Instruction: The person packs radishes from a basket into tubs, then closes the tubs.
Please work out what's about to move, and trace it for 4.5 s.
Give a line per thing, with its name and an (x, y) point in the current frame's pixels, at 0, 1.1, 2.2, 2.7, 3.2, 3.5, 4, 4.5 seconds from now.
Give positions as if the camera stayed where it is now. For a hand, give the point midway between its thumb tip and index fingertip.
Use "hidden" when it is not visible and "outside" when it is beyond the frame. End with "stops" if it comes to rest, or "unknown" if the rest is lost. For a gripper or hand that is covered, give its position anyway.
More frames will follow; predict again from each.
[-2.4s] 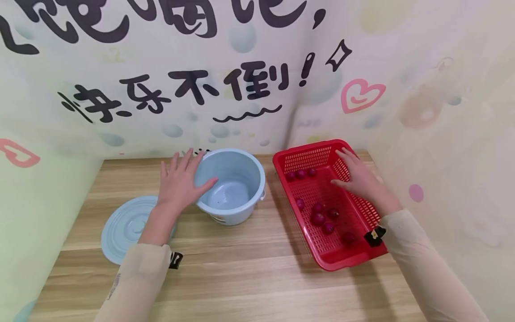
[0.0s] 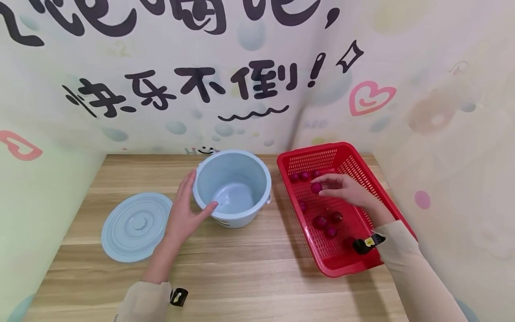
small red radish: (316, 187) (286, 179) (241, 185) stops
right hand: (315, 189) (287, 180) (272, 179) (281, 175) (292, 175) (296, 176) (300, 182) (301, 186)

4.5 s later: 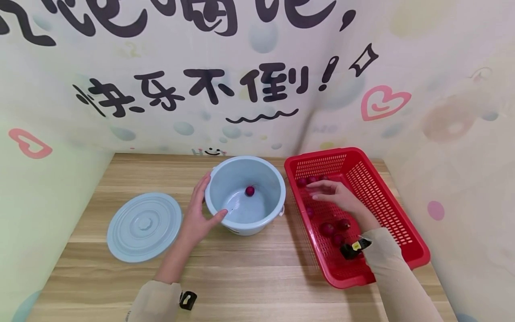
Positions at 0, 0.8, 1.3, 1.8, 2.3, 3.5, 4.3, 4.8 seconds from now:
right hand: (309, 191) (310, 195) (308, 201) (307, 205) (307, 209) stops

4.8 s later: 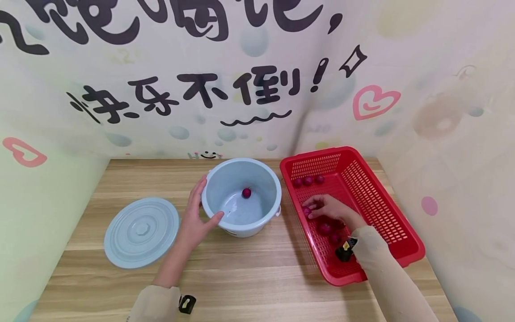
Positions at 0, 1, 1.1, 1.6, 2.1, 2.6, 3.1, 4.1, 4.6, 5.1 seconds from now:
red radish: (307, 211) (308, 207) (307, 206) (310, 201) (309, 197) (308, 194) (307, 193) (298, 188) (284, 188) (275, 189)
right hand: (305, 211) (307, 206) (308, 205) (309, 202) (309, 197) (309, 194) (308, 192) (297, 187) (284, 186) (275, 188)

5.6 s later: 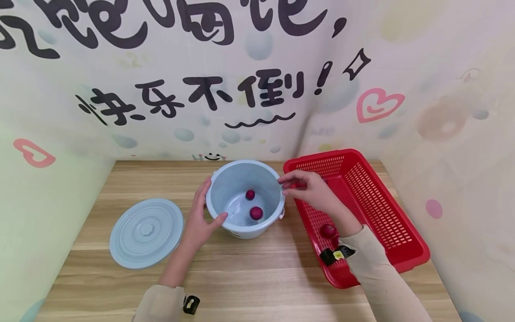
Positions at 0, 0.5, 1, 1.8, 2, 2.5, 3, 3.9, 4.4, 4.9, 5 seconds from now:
right hand: (280, 187) (286, 184) (291, 184) (302, 190) (305, 192) (312, 195) (316, 199) (321, 223) (325, 229) stops

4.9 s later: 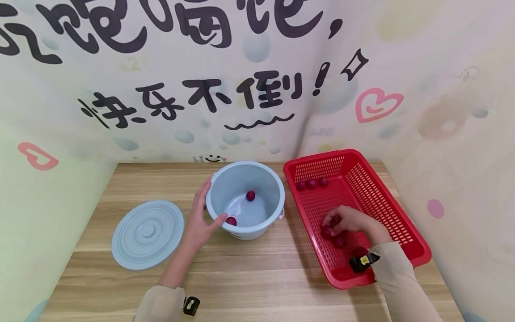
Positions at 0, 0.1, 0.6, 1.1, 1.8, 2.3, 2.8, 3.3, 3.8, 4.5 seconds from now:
red radish: (327, 231) (327, 231) (325, 229) (322, 221) (320, 211) (317, 204) (311, 197) (306, 194) (301, 192) (290, 191)
right hand: (325, 230) (325, 230) (323, 227) (321, 218) (319, 210) (317, 202) (310, 195) (306, 192) (300, 189) (290, 187)

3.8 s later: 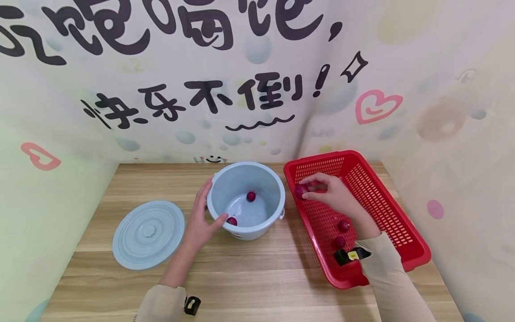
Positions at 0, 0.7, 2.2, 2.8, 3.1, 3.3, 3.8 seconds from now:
red radish: (302, 191) (291, 190) (256, 206) stops
right hand: (300, 189) (291, 188) (282, 189) (305, 196) (317, 203) (323, 208) (336, 219)

